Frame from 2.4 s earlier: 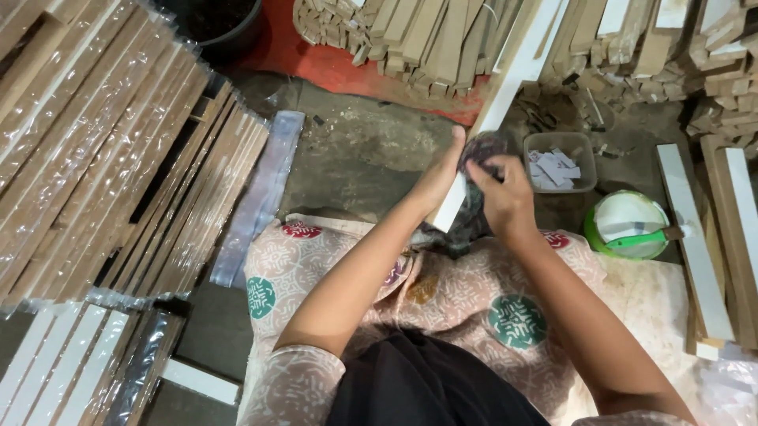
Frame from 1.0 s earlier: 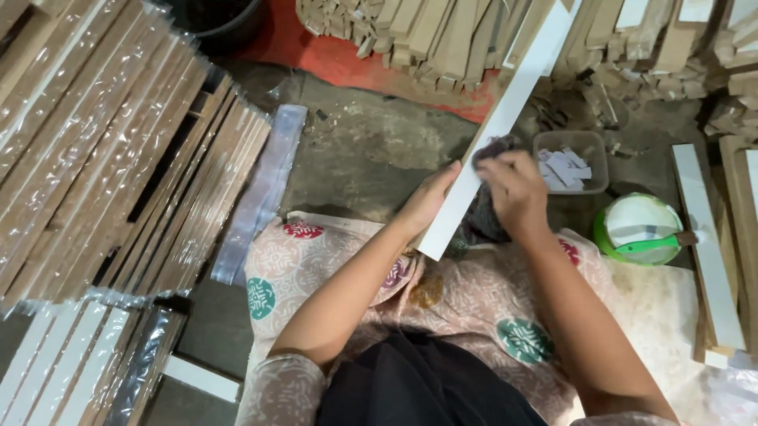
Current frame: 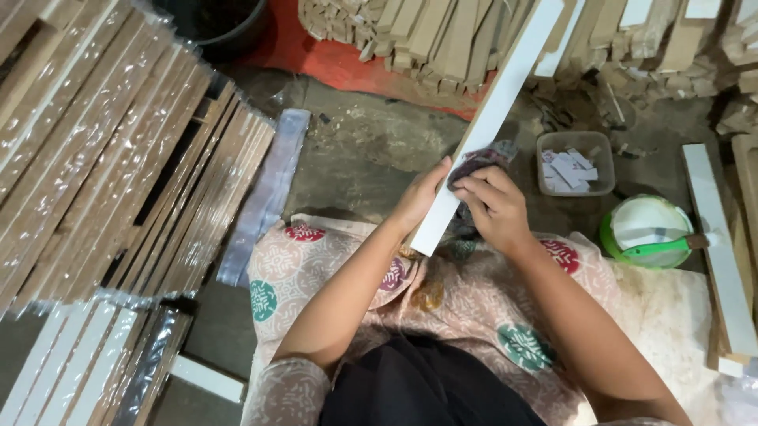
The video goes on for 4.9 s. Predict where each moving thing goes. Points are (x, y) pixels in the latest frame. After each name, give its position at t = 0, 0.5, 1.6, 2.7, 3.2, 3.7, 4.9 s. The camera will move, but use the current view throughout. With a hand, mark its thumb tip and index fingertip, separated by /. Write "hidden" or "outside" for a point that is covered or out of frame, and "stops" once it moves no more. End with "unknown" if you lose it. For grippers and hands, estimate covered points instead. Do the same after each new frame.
white-faced wooden strip: (488, 124) (513, 125) (445, 73) (388, 144) (400, 172) stops
white-faced wooden strip: hidden hidden hidden hidden (582, 7) (582, 7) outside
dark wiping cloth: (476, 180) (497, 184) (486, 198) (559, 189) (509, 217) stops
left hand: (457, 159)/(463, 160) (474, 161)/(483, 158) (435, 88)/(457, 88) (378, 174)/(367, 157) (373, 186)/(382, 160) (377, 173)/(381, 154) (377, 174)/(382, 157)
right hand: (460, 184)/(459, 179) (508, 137)/(508, 129) (506, 169)/(513, 173) (595, 154)/(607, 155) (554, 104)/(561, 111) (571, 16)/(575, 27) (534, 42)/(541, 62)

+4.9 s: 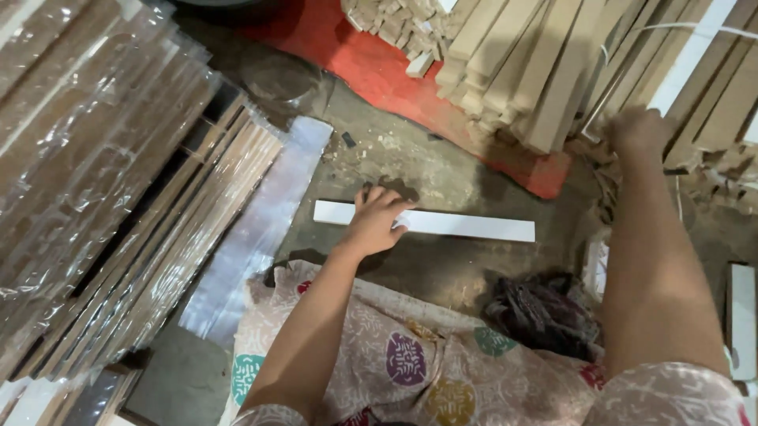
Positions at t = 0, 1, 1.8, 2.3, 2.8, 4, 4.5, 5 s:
white-faced wooden strip: (693, 53) (682, 85) (526, 225) (624, 286) (637, 415) (724, 355) (609, 283) (464, 246)
dark wiping cloth: (542, 311) (542, 311) (537, 307) (614, 343) (611, 337) (635, 344) (580, 345) (612, 347)
left hand: (405, 227)/(413, 207) (405, 227)/(414, 206) (521, 326)/(491, 277) (575, 345)/(567, 343) outside/(563, 410) (587, 388)/(576, 409) (607, 271)/(685, 300) (441, 262)/(465, 241)
right hand: (618, 108)/(618, 132) (644, 159)/(669, 145) (555, 318)/(572, 297) (657, 377)/(653, 337) (664, 329)/(682, 305) (666, 365)/(657, 333) (583, 357)/(594, 308) (616, 386)/(633, 327)

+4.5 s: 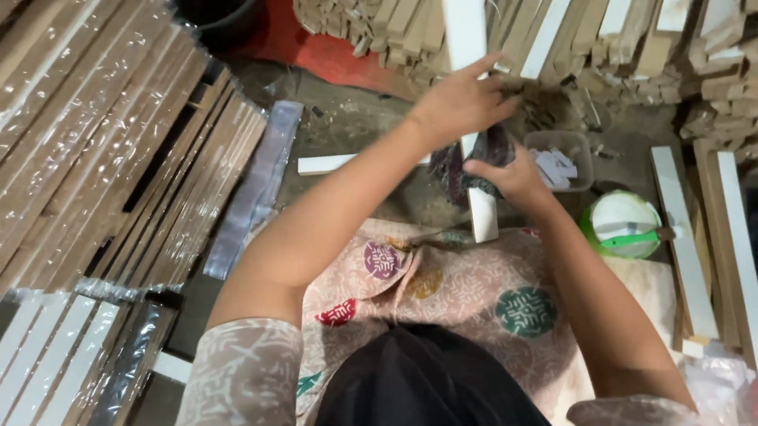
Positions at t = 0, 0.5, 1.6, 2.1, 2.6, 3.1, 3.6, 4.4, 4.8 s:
white-faced wooden strip: (349, 163) (349, 163) (349, 163) (393, 119) (385, 127) stops
white-faced wooden strip: (471, 106) (392, 133) (393, 178) (402, 142) (387, 143) stops
white-faced wooden strip: (546, 33) (546, 33) (546, 33) (546, 33) (540, 19) (543, 7) outside (483, 96) (501, 100)
dark wiping cloth: (471, 163) (526, 193) (524, 211) (524, 211) (524, 211) (524, 211) (524, 211) (524, 211) (529, 205)
left hand: (469, 100)/(515, 99) (381, 152)/(391, 128) (306, 185)/(305, 183) (312, 146)/(307, 144) (316, 143)/(301, 128) (319, 144)/(310, 132) (323, 147)/(316, 133) (465, 167)/(468, 161) (459, 159)/(480, 177)
right hand: (467, 162)/(479, 140) (524, 209)/(537, 173) (472, 177)/(479, 164) (487, 140)/(490, 132) (533, 61)/(537, 79) (515, 61)/(544, 49) (541, 50)/(546, 68) (535, 183)/(546, 178) (551, 202)/(549, 201)

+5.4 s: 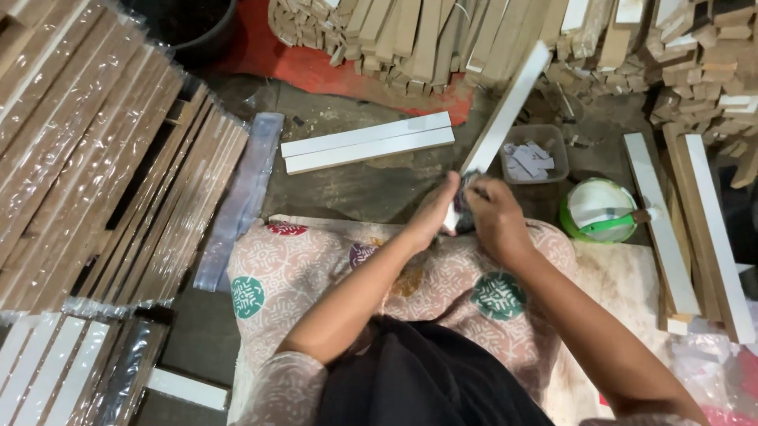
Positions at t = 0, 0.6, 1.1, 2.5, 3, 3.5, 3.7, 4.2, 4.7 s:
white-faced wooden strip: (497, 133) (400, 221) (379, 181) (367, 164) stops
white-faced wooden strip: hidden hidden hidden hidden hidden (492, 2) (499, 7) outside (513, 43)
dark wiping cloth: (468, 204) (501, 194) (483, 194) stops
left hand: (459, 178)/(463, 186) (329, 268)/(349, 240) (318, 192)/(320, 186) (291, 169)/(284, 144) (294, 167)/(294, 147) (297, 168)/(299, 151) (296, 167)/(299, 151) (298, 167)/(301, 152) (314, 175)/(318, 162)
right hand: (472, 201)/(468, 192) (530, 174)/(532, 172) (459, 172)/(457, 156) (492, 74)/(495, 73) (477, 51)/(503, 33) (461, 80)/(487, 49) (474, 68)/(492, 44) (509, 24)/(515, 15) (516, 87)/(519, 91)

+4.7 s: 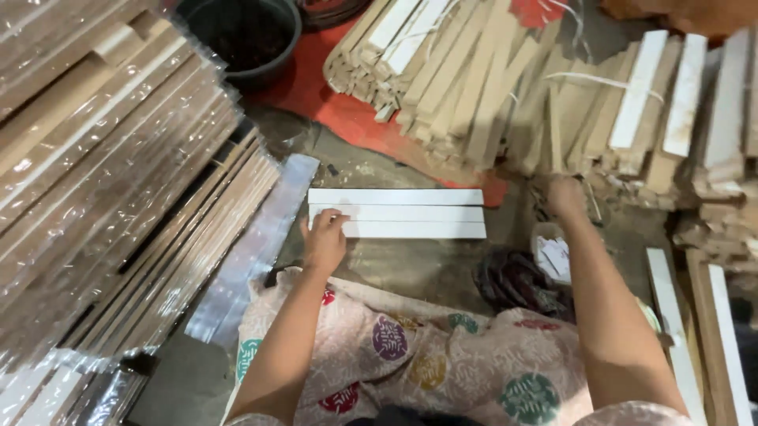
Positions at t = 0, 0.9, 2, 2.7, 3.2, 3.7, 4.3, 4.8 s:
white-faced wooden strip: (555, 136) (517, 217) (507, 307) (389, 269) (398, 248) (403, 243) (392, 238) (392, 238)
dark wiping cloth: (519, 284) (514, 279) (558, 251) (543, 273) (519, 269) stops
left hand: (342, 233)/(349, 221) (484, 243)/(499, 262) (471, 365)/(471, 332) (336, 279)/(337, 267) (311, 237)/(307, 237) (306, 237)/(307, 232) (351, 235)/(339, 213) (365, 230)/(372, 219)
right hand: (552, 178)/(553, 181) (540, 304)/(543, 295) (531, 263)/(549, 236) (478, 267)/(472, 241) (464, 261)/(477, 230) (466, 255)/(493, 216) (498, 192)/(507, 182) (527, 164)/(538, 159)

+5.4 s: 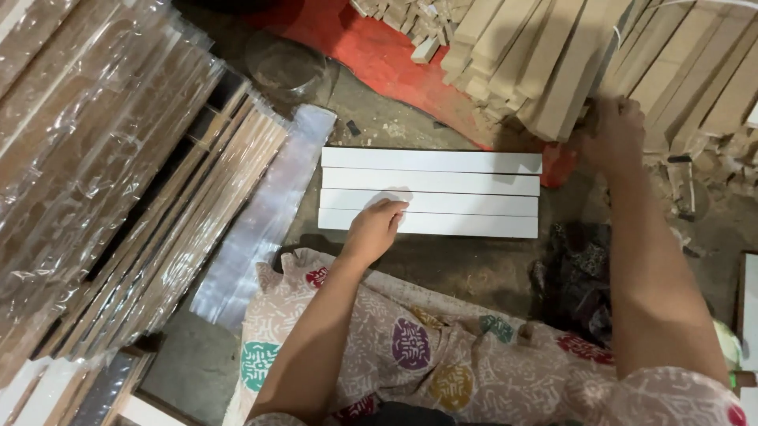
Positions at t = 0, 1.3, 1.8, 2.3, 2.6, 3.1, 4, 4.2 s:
smudged white-faced wooden strip: hidden (652, 39) (649, 39) (679, 40) (669, 38) (660, 42) (655, 56) (647, 61)
right hand: (593, 127)/(599, 89) (608, 139)/(614, 148) (610, 118)/(627, 109) (685, 97)/(690, 103) (595, 122)/(622, 96) (664, 101)/(661, 125) (641, 101)/(659, 78) (602, 134)/(644, 100)

